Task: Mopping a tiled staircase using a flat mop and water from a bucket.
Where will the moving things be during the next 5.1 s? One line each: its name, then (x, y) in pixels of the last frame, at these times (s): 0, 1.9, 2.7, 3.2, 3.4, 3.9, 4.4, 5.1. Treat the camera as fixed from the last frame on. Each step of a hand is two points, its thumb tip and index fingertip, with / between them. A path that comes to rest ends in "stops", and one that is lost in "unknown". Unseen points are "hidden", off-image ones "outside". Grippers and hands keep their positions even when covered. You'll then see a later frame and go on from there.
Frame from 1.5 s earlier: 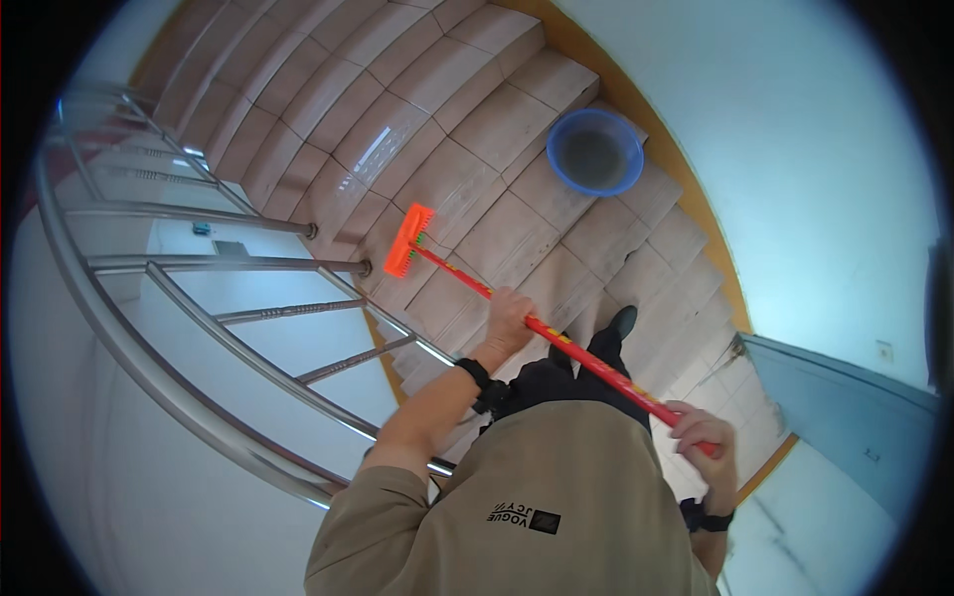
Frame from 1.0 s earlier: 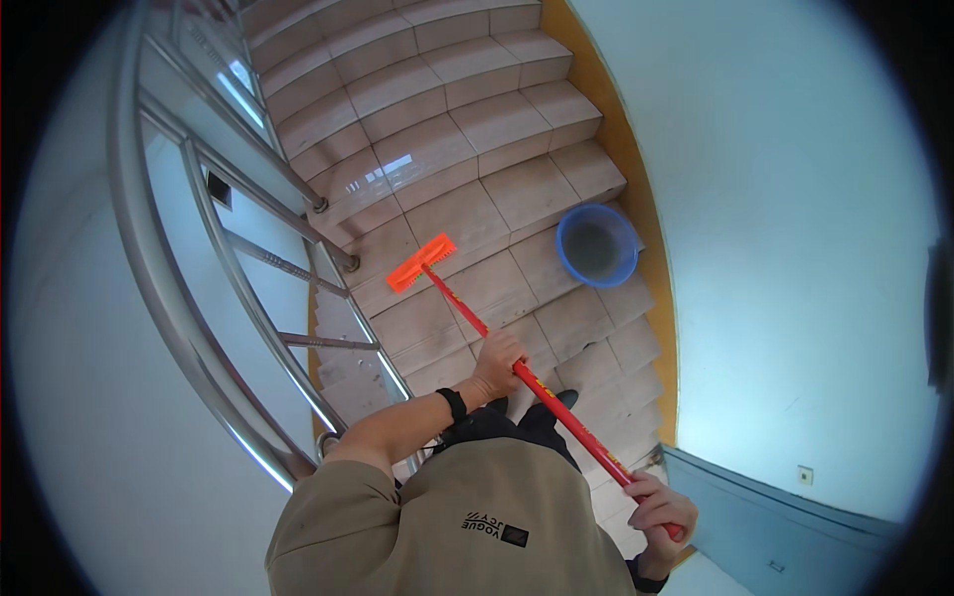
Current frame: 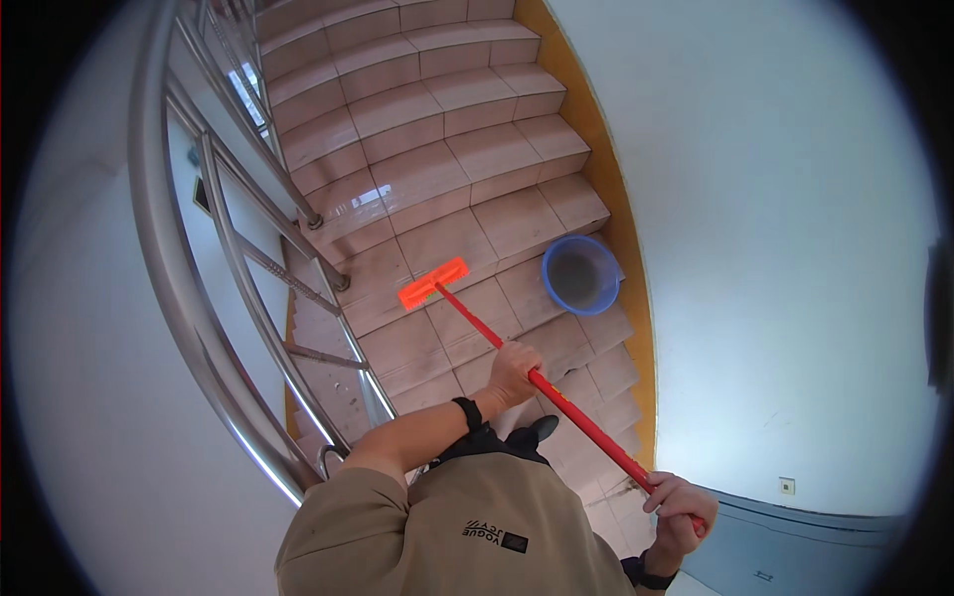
orange flat brush mop with red handle: (493, 340) (481, 369) (473, 353) (460, 353) (461, 384) (463, 390) (466, 399) (470, 397)
left hand: (537, 369)/(531, 371) (484, 363)/(478, 364) (507, 380)/(503, 382) (497, 379)/(492, 381) (463, 375)/(458, 377) (460, 382)/(456, 384) (455, 388)/(452, 390) (458, 391)/(454, 393)
right hand: (667, 510)/(658, 510) (603, 503)/(591, 502) (645, 514)/(638, 515) (638, 516)/(628, 514) (595, 512)/(581, 512) (596, 511)/(585, 512) (602, 506)/(594, 504) (607, 488)/(602, 487)

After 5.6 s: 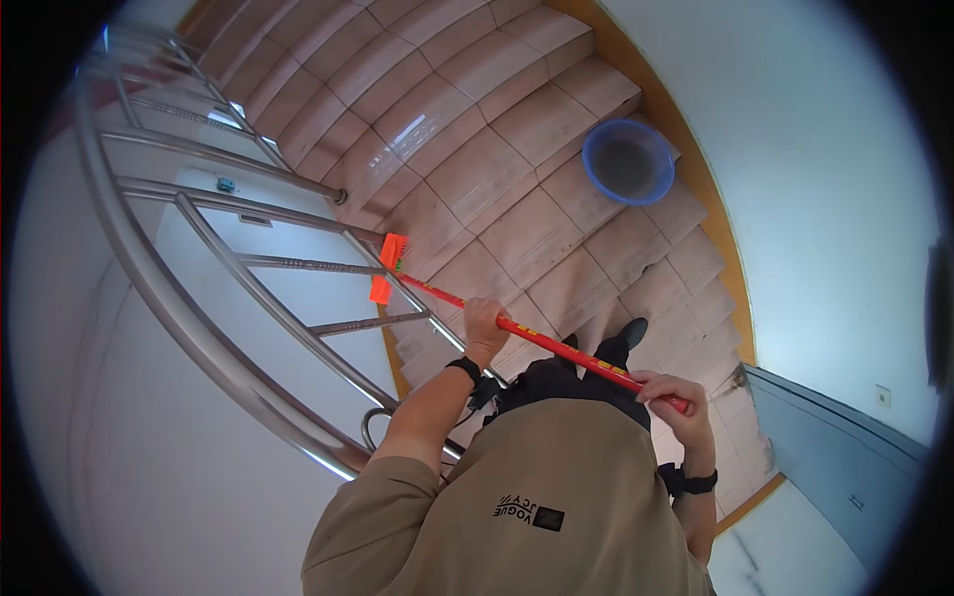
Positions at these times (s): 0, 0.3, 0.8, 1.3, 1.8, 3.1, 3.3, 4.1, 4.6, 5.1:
orange flat brush mop with red handle: (505, 323) (499, 293) (503, 297) (503, 291) (505, 262) (567, 181) (555, 172) (608, 169) (624, 168) (617, 173)
left hand: (509, 316)/(504, 318) (548, 310)/(543, 311) (549, 321)/(544, 320) (555, 318)/(549, 317) (551, 292)/(547, 291) (599, 229)/(595, 227) (589, 221)/(586, 219) (641, 217)/(642, 213) (653, 214)/(652, 212) (648, 223)/(646, 218)
right hand: (655, 405)/(650, 401) (699, 403)/(698, 395) (703, 417)/(705, 409) (707, 426)/(706, 418) (709, 404)/(704, 397) (775, 351)/(766, 349) (774, 322)/(764, 319) (828, 316)/(821, 318) (835, 317)/(831, 317) (838, 324)/(833, 327)

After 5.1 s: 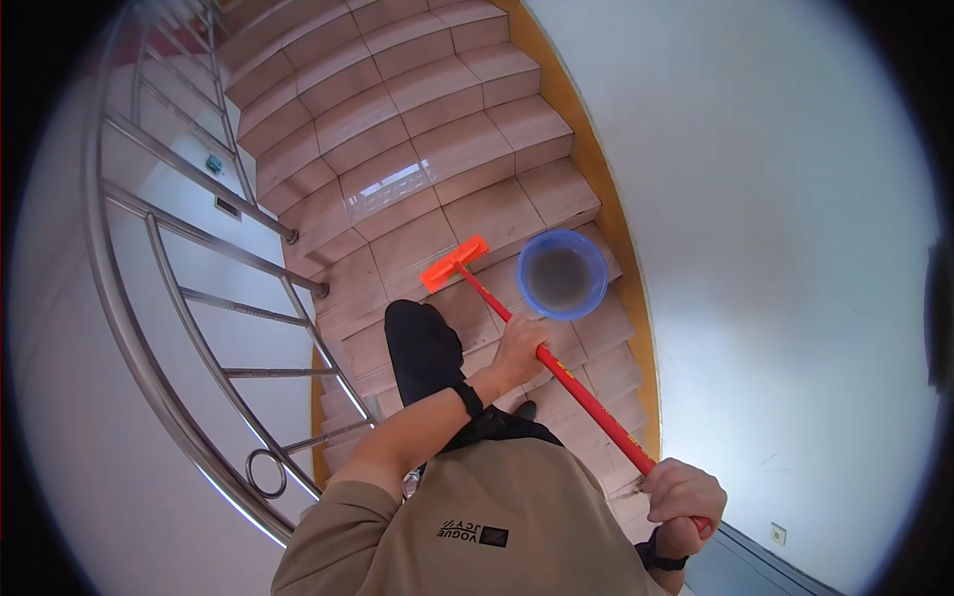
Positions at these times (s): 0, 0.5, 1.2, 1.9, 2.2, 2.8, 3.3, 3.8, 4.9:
orange flat brush mop with red handle: (502, 313) (479, 311) (472, 296) (493, 272) (520, 294) (519, 269) (510, 273) (489, 280) (447, 294)
left hand: (542, 350)/(538, 348) (521, 340)/(517, 341) (514, 326)/(505, 327) (528, 308)/(524, 305) (554, 329)/(550, 325) (556, 310)/(552, 306) (541, 309)/(538, 307) (529, 318)/(523, 313) (486, 330)/(479, 329)
right hand: (663, 513)/(656, 514) (642, 506)/(633, 496) (625, 489)/(616, 484) (655, 439)/(641, 440) (692, 477)/(675, 479) (665, 459)/(655, 459) (641, 471)/(632, 469) (631, 479)/(621, 474) (591, 488)/(580, 483)

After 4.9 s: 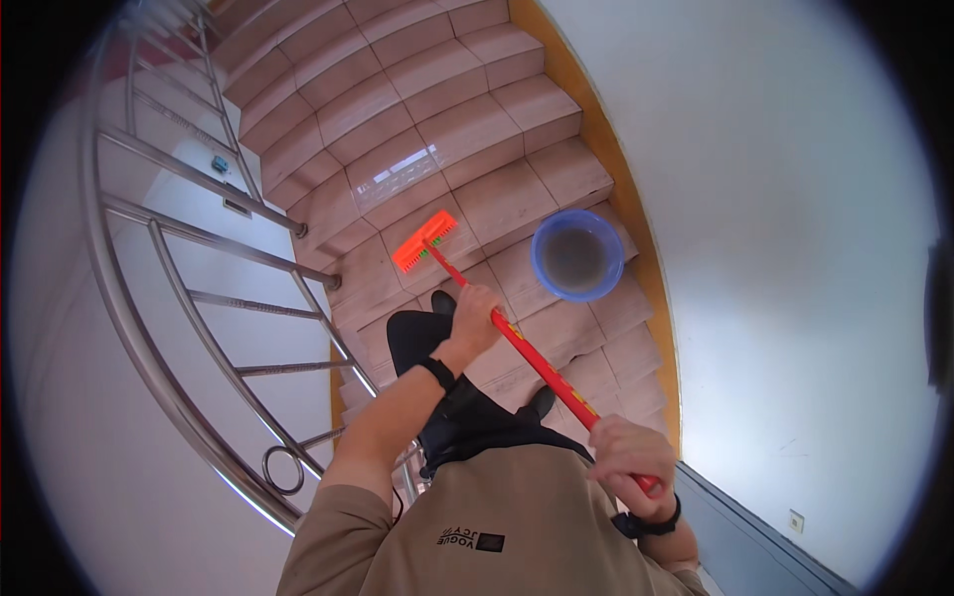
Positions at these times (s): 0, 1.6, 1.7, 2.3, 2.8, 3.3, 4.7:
orange flat brush mop with red handle: (461, 280) (439, 292) (440, 291) (478, 291) (512, 297) (525, 300) (551, 288)
left hand: (502, 315)/(495, 314) (483, 326)/(479, 326) (475, 324)/(469, 324) (502, 326)/(499, 325) (532, 329)/(526, 327) (546, 332)/(541, 330) (557, 315)/(555, 311)
right hand: (610, 479)/(598, 474) (613, 462)/(601, 459) (599, 460)/(587, 460) (623, 482)/(607, 482) (640, 502)/(631, 500) (645, 508)/(637, 508) (637, 493)/(625, 490)

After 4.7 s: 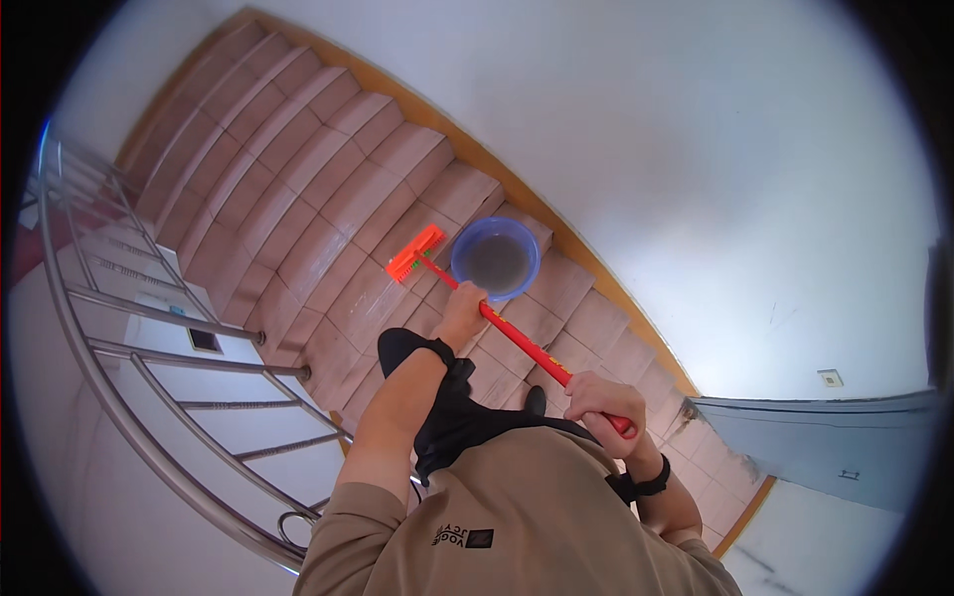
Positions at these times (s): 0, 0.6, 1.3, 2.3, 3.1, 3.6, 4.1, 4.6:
orange flat brush mop with red handle: (452, 283) (474, 281) (479, 239) (484, 194) (484, 156) (473, 219) (479, 279) (466, 249)
left hand: (489, 311)/(484, 307) (507, 314)/(501, 311) (520, 275)/(513, 274) (533, 225)/(528, 224) (531, 186)/(521, 185) (541, 265)/(543, 276) (579, 336)/(580, 352) (555, 298)/(568, 308)
right hand: (595, 417)/(579, 419) (617, 428)/(602, 428) (646, 340)/(632, 340) (664, 206)/(659, 218) (579, 200)/(541, 161) (500, 251)/(462, 222) (475, 295)/(468, 285) (458, 272)/(457, 263)

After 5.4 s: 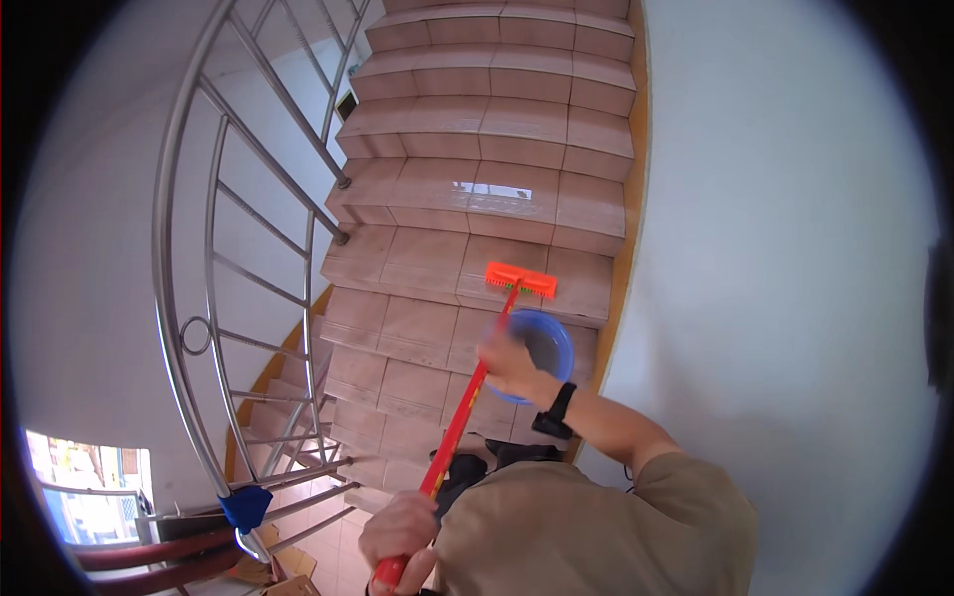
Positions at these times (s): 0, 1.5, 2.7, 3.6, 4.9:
orange flat brush mop with red handle: (480, 372) (523, 347) (540, 362) (569, 367) (513, 337)
left hand: (435, 543)/(426, 545) (532, 540)/(488, 522) (541, 583)/(493, 548) (590, 568)/(548, 553) (520, 503)/(486, 511)
right hand: (481, 361)/(486, 353) (516, 343)/(520, 335) (534, 350)/(537, 346) (559, 343)/(561, 343) (507, 328)/(511, 324)

